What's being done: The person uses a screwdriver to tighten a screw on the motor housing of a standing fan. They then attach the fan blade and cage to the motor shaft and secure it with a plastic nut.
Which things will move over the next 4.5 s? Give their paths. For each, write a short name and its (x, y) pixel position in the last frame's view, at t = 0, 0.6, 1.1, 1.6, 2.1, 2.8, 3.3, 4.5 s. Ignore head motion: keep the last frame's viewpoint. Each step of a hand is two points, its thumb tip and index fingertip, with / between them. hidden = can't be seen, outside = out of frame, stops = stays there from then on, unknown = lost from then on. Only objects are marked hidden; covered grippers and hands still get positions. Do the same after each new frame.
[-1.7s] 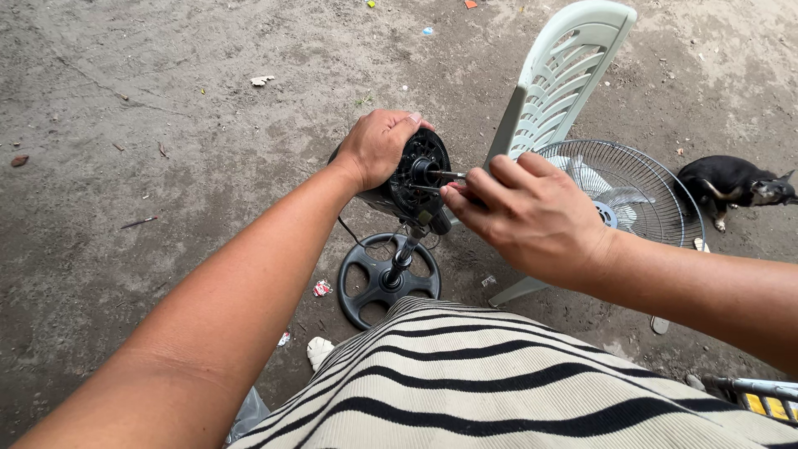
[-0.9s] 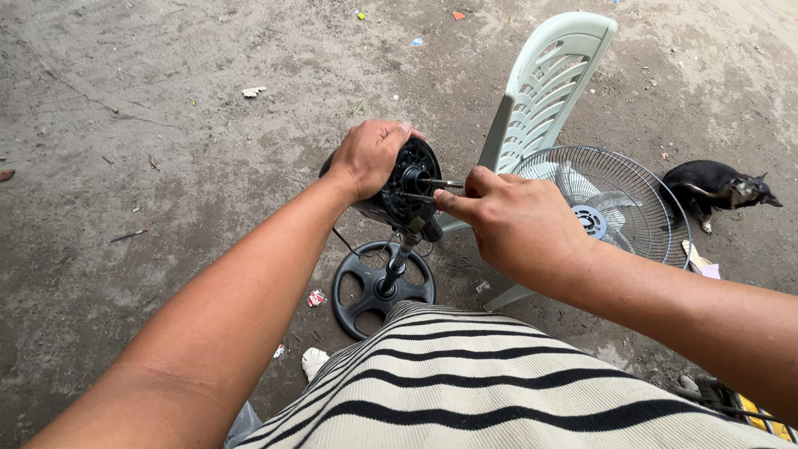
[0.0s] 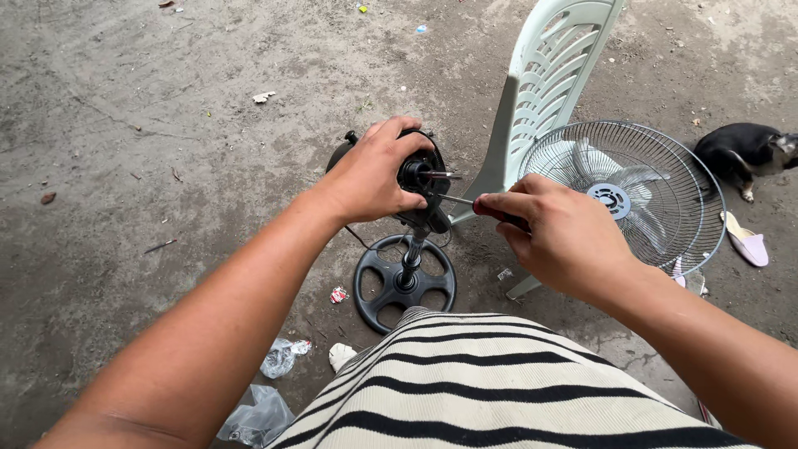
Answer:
red-handled screwdriver: (486, 208) (473, 197) (465, 194) (473, 191) (478, 164) (473, 168) (468, 170) (452, 165)
left hand: (422, 208)/(429, 152) (426, 199)/(428, 147) (428, 199)/(429, 146) (428, 199)/(426, 145) (428, 197)/(425, 154) (424, 201)/(407, 123) (420, 203)/(405, 131) (421, 175)/(413, 123)
right hand: (498, 226)/(483, 202) (485, 219)/(466, 197) (481, 215)/(459, 188) (471, 206)/(463, 191) (483, 181)/(467, 162) (481, 184)/(466, 166) (471, 186)/(465, 167) (457, 181)/(450, 162)

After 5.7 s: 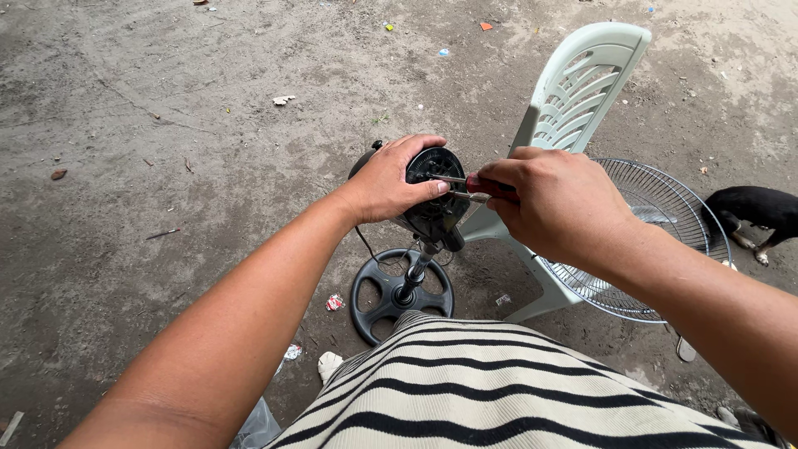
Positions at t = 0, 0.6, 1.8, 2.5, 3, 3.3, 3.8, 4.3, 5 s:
red-handled screwdriver: (481, 185) (482, 182) (482, 207) (473, 211) (475, 211) (470, 212) (474, 213) (504, 198) (679, 231)
left hand: (444, 191)/(443, 142) (445, 191)/(443, 143) (431, 186)/(440, 140) (428, 185)/(440, 139) (428, 184)/(440, 141) (429, 183)/(439, 139) (433, 178)/(441, 139) (431, 177)/(443, 144) (612, 233)/(615, 206)
right hand: (485, 199)/(481, 181) (486, 195)/(479, 181) (496, 221)/(476, 200) (491, 221)/(474, 203) (485, 221)/(473, 207) (483, 224)/(469, 205) (481, 225)/(466, 206) (498, 214)/(495, 201) (621, 243)/(610, 230)

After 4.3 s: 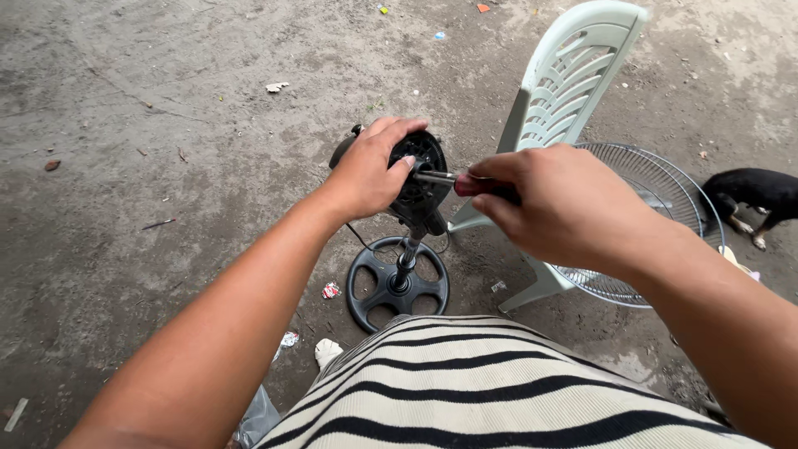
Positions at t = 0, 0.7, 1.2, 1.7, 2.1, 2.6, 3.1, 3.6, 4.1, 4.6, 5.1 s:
red-handled screwdriver: (471, 185) (599, 214) (664, 268) (642, 288) (618, 260) (570, 224) (512, 189) (514, 184) (513, 175) stops
black wire fan cage: (606, 217) (606, 217) (606, 217) (606, 217) (606, 217) (606, 217) (606, 217) (606, 217) (606, 217) (618, 206) (628, 181)
left hand: (410, 165)/(422, 130) (589, 220)/(593, 192) (692, 313)/(662, 263) (669, 315)/(634, 298) (638, 277)/(621, 267) (578, 232)/(558, 229) (511, 199)/(499, 201) (509, 190)/(496, 195) (530, 202)/(520, 207) (541, 216)/(539, 225) (554, 211)/(552, 219)
right hand: (471, 201)/(470, 188) (602, 230)/(592, 216) (671, 292)/(662, 278) (687, 280)/(675, 276) (694, 260)/(684, 260) (700, 250)/(694, 250) (687, 234)/(680, 231) (641, 212)/(629, 184) (640, 220)/(629, 193) (646, 227)/(636, 198) (678, 215)/(668, 196)

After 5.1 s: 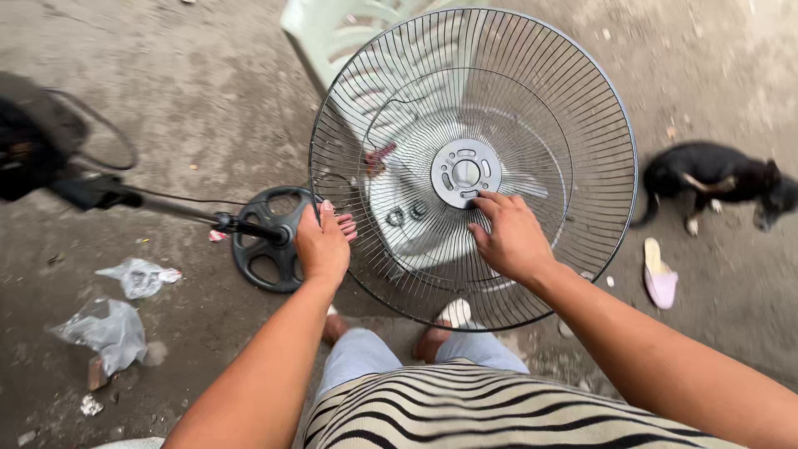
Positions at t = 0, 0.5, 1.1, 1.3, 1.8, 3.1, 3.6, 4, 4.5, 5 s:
black wire fan cage: (465, 172) (331, 158) (90, 190) (24, 179) outside (37, 108) stops
left hand: (327, 201)/(335, 209) (91, 266)/(127, 272) outside outside outside outside outside outside outside outside
right hand: (472, 228)/(473, 201) (330, 234)/(314, 189) (45, 274)/(77, 235) outside/(9, 221) outside (27, 179)/outside (28, 165)/outside (33, 154)/outside (27, 147)/outside (29, 142)/outside

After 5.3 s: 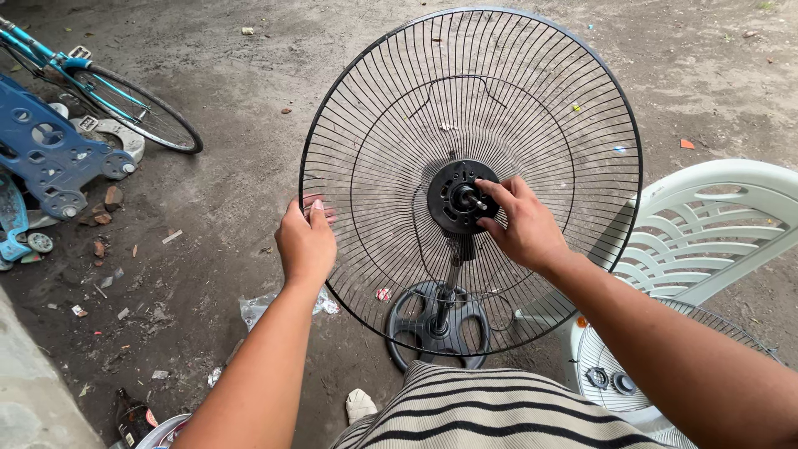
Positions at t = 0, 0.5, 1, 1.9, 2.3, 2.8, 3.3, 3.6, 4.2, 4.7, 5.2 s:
left hand: (318, 201)/(320, 198) (314, 213)/(320, 209) (313, 209)/(318, 203) (319, 204)/(285, 186) (460, 227)/(459, 193) (469, 207)/(473, 193) (469, 212)/(471, 194) (464, 213)/(472, 186) (478, 236)/(485, 241) (508, 236)/(548, 256) (570, 287)/(578, 283)
right hand: (481, 223)/(479, 182) (482, 218)/(476, 179) (481, 215)/(475, 177) (478, 218)/(472, 176) (480, 218)/(476, 176) (469, 216)/(482, 180) (471, 218)/(484, 179) (471, 225)/(487, 176) (505, 223)/(510, 223) (515, 291)/(526, 254) (579, 347)/(590, 321)

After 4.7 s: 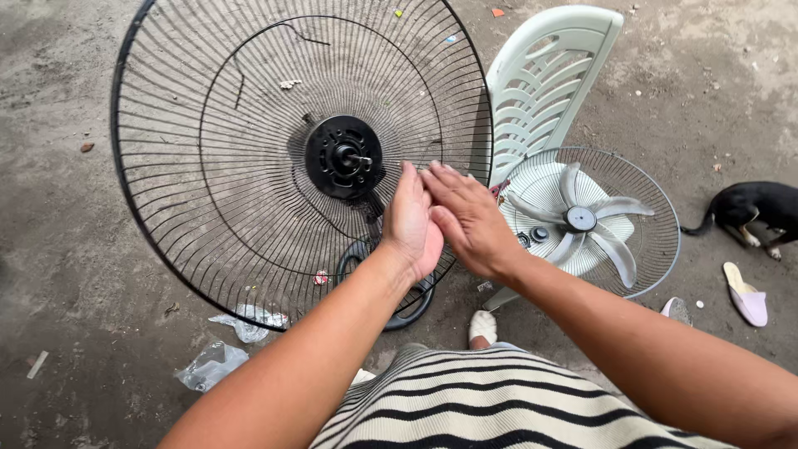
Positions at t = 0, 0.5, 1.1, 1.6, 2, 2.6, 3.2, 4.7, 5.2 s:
black plastic ring nut: (522, 239) (522, 239) (522, 239) (522, 239) (530, 229) (545, 210) (464, 192) (355, 163) (354, 159)
left hand: (401, 163)/(444, 162) (475, 179)/(479, 172) (539, 196)/(539, 192) (537, 229)/(529, 224) (512, 243)/(513, 231) (553, 221)/(538, 198) (481, 206)/(452, 169) (370, 180)/(339, 143) (361, 179)/(341, 134)
right hand: (435, 211)/(426, 172) (507, 226)/(504, 200) (578, 231)/(569, 202) (576, 242)/(564, 215) (570, 246)/(559, 219) (578, 214)/(571, 194) (466, 184)/(449, 174) (367, 154)/(367, 154) (368, 160)/(373, 161)

